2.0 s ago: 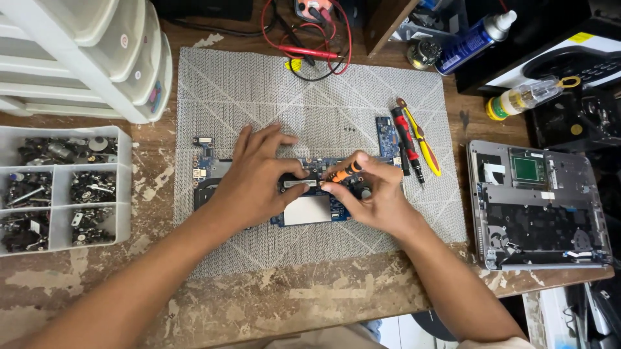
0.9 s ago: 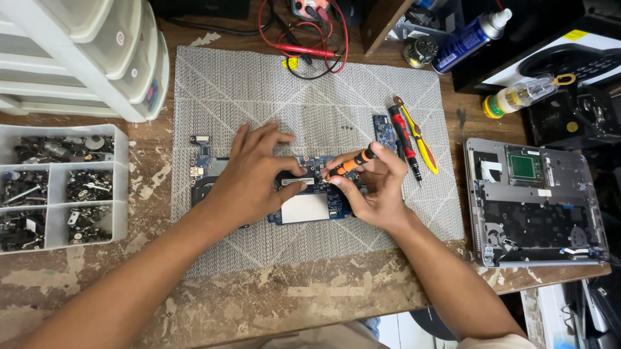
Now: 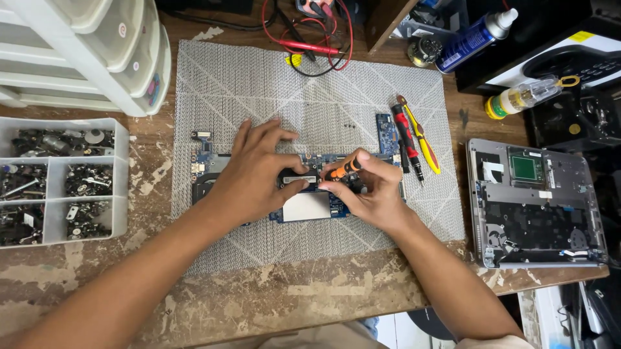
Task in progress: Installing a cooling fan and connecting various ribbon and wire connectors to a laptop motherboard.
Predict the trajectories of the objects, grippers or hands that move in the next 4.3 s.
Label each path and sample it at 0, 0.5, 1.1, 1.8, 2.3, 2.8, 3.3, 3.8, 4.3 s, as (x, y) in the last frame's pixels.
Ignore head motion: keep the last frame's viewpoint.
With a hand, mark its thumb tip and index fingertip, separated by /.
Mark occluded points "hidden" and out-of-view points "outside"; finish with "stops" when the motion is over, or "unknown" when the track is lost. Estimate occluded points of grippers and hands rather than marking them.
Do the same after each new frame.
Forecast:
orange and black precision screwdriver: (342, 171) (346, 166) (340, 168) (348, 144) (350, 146) (336, 183) (333, 183) (333, 177) (434, 124)
left hand: (301, 188)/(300, 180) (302, 188)/(301, 178) (301, 188)/(300, 178) (302, 188)/(300, 180) (302, 187)/(300, 179) (303, 187)/(301, 179) (301, 188)/(300, 180) (305, 187)/(303, 179) (301, 190)/(310, 189)
right hand: (327, 183)/(359, 149) (327, 182)/(371, 147) (330, 183)/(361, 145) (342, 160)/(374, 110) (338, 164)/(376, 113) (332, 193)/(351, 175) (325, 193)/(347, 175) (322, 188)/(344, 166) (410, 131)/(476, 102)

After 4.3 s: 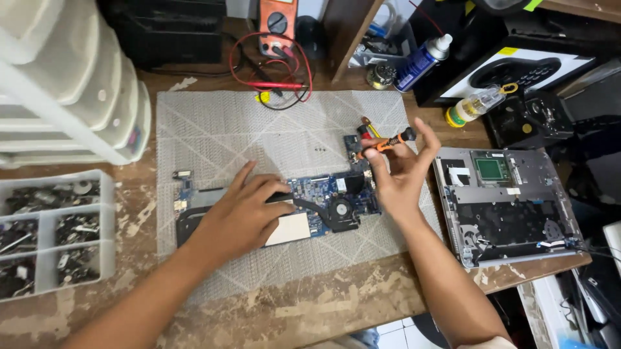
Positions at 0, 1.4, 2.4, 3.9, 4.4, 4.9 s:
orange and black precision screwdriver: (385, 144) (343, 172) (331, 184) (331, 139) stops
red and black screwdriver: (366, 135) (366, 135) (366, 135) (366, 135) (376, 154) (379, 156)
left hand: (277, 218)/(285, 215) (287, 209)/(291, 191) (292, 216)/(294, 215) (282, 203)/(290, 197) stops
right hand: (368, 152)/(417, 123) (348, 169)/(358, 156) (339, 179)/(346, 164) (340, 162)/(342, 155) (373, 168)/(374, 161) (373, 165)/(374, 159)

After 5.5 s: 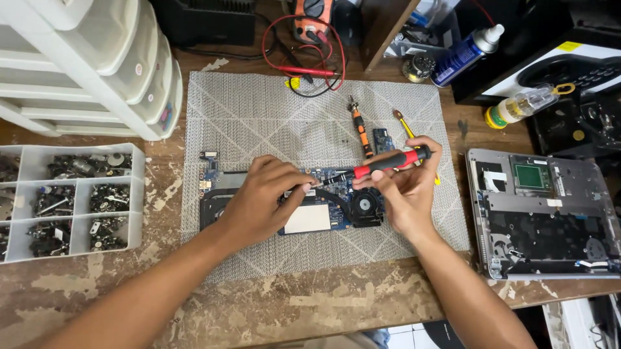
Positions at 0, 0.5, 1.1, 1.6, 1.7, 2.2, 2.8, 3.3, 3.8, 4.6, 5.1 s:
red and black screwdriver: (378, 166) (381, 167) (378, 168) (377, 167) (378, 168) (377, 165) (380, 163) (368, 163) (307, 150) (296, 156) (282, 164)
left hand: (306, 188)/(317, 184) (304, 190)/(315, 186) (303, 190)/(312, 188) (301, 190)/(312, 186) (301, 188)/(312, 185) (304, 189)/(314, 185) (303, 192)/(315, 177) (271, 196)/(275, 170) (264, 183)/(268, 176) stops
right hand: (376, 176)/(410, 143) (379, 175)/(416, 145) (372, 179)/(411, 145) (369, 176)/(405, 151) (368, 177)/(405, 153) (371, 175)/(404, 151) (376, 169)/(405, 142) (362, 167)/(416, 134) (311, 165)/(339, 122) (301, 168)/(327, 131) (293, 175)/(307, 143)

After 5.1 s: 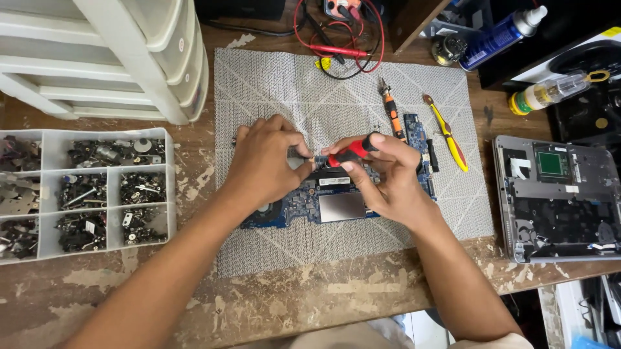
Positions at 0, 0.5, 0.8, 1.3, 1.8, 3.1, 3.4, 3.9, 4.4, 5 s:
red and black screwdriver: (349, 152) (341, 151) (348, 142) (345, 145) (341, 146) (352, 142) (358, 138) (352, 143) (353, 141) (350, 147)
right hand: (347, 163)/(374, 130) (327, 162)/(357, 132) (337, 153)/(376, 132) (321, 161)/(363, 128) (327, 162)/(360, 128) (329, 156)/(378, 129) (339, 154)/(384, 120) (330, 156)/(378, 129) (340, 157)/(377, 124) (335, 160)/(372, 136)

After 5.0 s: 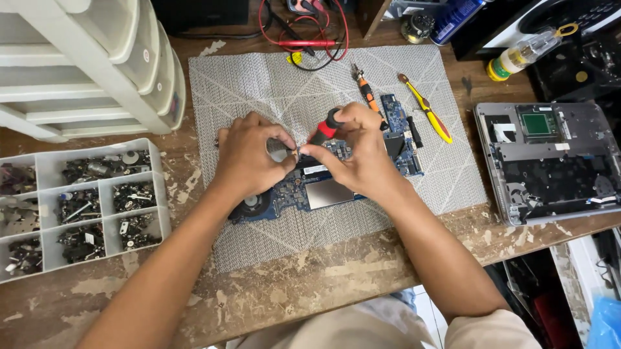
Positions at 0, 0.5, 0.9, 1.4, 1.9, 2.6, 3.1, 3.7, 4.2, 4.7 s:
red and black screwdriver: (322, 132) (320, 131) (316, 133) (308, 130) (305, 131) (317, 130) (308, 142) (340, 134) (335, 135) (321, 138)
right hand: (312, 147)/(340, 118) (310, 141)/(340, 114) (304, 146)/(330, 117) (299, 148)/(313, 115) (296, 147)/(308, 110) (308, 148)/(328, 114) (303, 155)/(316, 126) (325, 149)/(362, 107) (320, 147)/(354, 109) (314, 151)/(338, 112)

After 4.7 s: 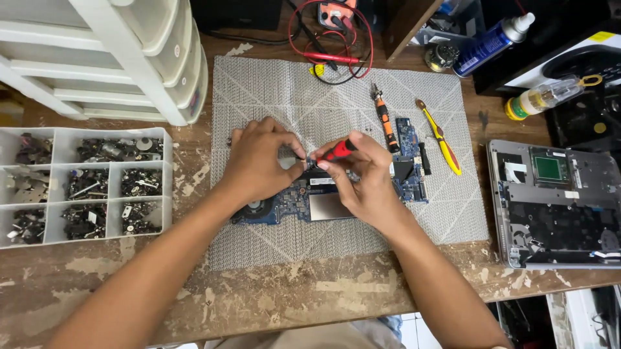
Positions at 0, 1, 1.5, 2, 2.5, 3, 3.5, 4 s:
red and black screwdriver: (333, 153) (333, 148) (332, 149) (327, 149) (325, 153) (334, 154) (400, 102) (328, 143)
left hand: (299, 168)/(298, 159) (300, 166)/(300, 158) (298, 166)/(298, 158) (298, 168)/(299, 158) (300, 169)/(301, 160) (302, 162)/(300, 157) (307, 164)/(298, 154) (310, 156)/(307, 112)
right hand: (324, 165)/(353, 131) (316, 161)/(355, 123) (324, 163)/(346, 128) (320, 161)/(344, 125) (314, 163)/(341, 131) (322, 168)/(350, 132) (394, 121)/(412, 94) (351, 156)/(332, 142)

